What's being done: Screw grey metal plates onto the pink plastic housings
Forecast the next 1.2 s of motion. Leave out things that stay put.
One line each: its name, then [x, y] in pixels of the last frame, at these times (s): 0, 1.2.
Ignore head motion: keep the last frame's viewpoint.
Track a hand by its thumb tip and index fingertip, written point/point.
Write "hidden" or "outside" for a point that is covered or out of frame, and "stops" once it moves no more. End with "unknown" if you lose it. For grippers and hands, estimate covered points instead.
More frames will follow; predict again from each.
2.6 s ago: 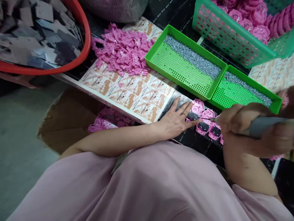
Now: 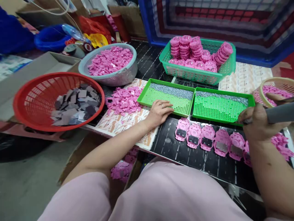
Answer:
grey electric screwdriver: [279, 114] outside
pink housing with dark plate: [182, 130] [181, 122]
left hand: [173, 112]/[174, 112] [196, 152]/[208, 137]
right hand: [257, 106]/[270, 98] [227, 154]/[232, 140]

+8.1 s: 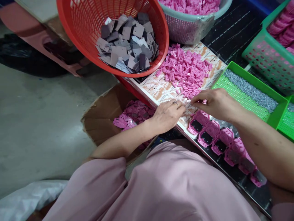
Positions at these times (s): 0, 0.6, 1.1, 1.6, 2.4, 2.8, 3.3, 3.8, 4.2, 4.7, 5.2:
pink housing with dark plate: [198, 122] [198, 122] [198, 122] [204, 119] [202, 117] [204, 118] [199, 121] stops
pink housing with dark plate: [222, 141] [222, 141] [222, 141] [222, 141] [222, 141] [222, 141] [222, 141] [222, 141] [222, 141] [228, 137] [224, 136]
left hand: [186, 113]/[182, 112] [190, 113]/[190, 113] [193, 110]/[191, 109] [200, 125]/[200, 125] [201, 125]/[201, 125] [206, 130]/[208, 129] [213, 142]/[210, 142] [213, 138]/[213, 139] [240, 140]/[229, 136] [226, 149]/[226, 149] [225, 149]/[222, 147]
right hand: [195, 102]/[190, 104] [223, 115]/[220, 113] [214, 110]/[209, 108] [204, 106]/[207, 109] [201, 102]/[200, 102] [223, 110]/[221, 107] [210, 117]/[211, 118] [213, 116]/[218, 116] [233, 142]/[234, 136] [234, 126]/[229, 120] [225, 123]/[223, 124]

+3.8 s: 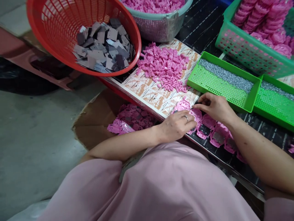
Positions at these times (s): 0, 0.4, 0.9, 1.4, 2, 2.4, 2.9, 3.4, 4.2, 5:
pink housing with dark plate: [206, 126] [206, 126] [211, 121] stops
pink housing with grey plate: [231, 144] [231, 144] [231, 144] [231, 144] [231, 144] [231, 144] [231, 144] [231, 144] [231, 144] [237, 137]
left hand: [194, 123]/[195, 125] [216, 119]/[209, 119] [208, 132]/[210, 133] [208, 132]/[207, 132] [214, 119]/[216, 117] [226, 126]/[229, 114] [219, 145]/[222, 137] [213, 132]/[217, 126] [155, 87]/[157, 84] [229, 142]/[227, 141]
right hand: [193, 103]/[201, 104] [210, 123]/[209, 117] [214, 109]/[210, 106] [207, 110]/[207, 111] [226, 107]/[223, 108] [233, 120]/[231, 119] [220, 117]/[221, 117] unknown

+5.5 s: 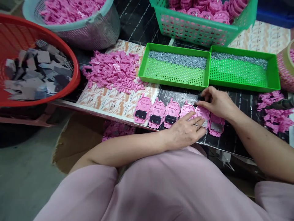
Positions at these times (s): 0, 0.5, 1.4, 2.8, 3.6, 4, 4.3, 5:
pink housing with grey plate: [202, 115] [203, 124] [203, 124] [205, 111] stops
pink housing with grey plate: [216, 124] [216, 124] [217, 120] [220, 120] [220, 118] [219, 118] stops
small pink plastic clip: hidden hidden hidden hidden [246, 122] [249, 122] [250, 121] [216, 110]
left hand: [202, 130]/[200, 130] [208, 109]/[213, 107] [218, 132]/[223, 126] [208, 134]/[216, 129] [216, 131]/[222, 127] stops
right hand: [196, 103]/[201, 98] [212, 115]/[213, 107] [212, 106]/[214, 106] [264, 107]/[268, 105] [252, 125]/[245, 119] [256, 125]/[250, 119] [247, 122]/[253, 121] [220, 113]/[216, 111]

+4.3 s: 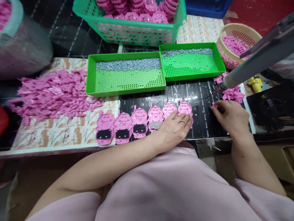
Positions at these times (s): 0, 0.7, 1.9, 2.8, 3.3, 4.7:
small pink plastic clip: [214, 106] [183, 105] [184, 105] [184, 105] hidden hidden
small pink plastic clip: hidden hidden hidden [215, 102] [211, 105] [180, 111]
left hand: [187, 126]/[192, 120] [187, 126]/[192, 119] [186, 125]/[190, 120] [186, 126]/[191, 120] [187, 114]/[186, 104] [171, 133]/[174, 122]
right hand: [212, 108]/[217, 105] [186, 107]/[183, 106] [193, 109]/[190, 104] [219, 106]/[221, 102] [212, 108]/[211, 99] [187, 113]/[182, 111]

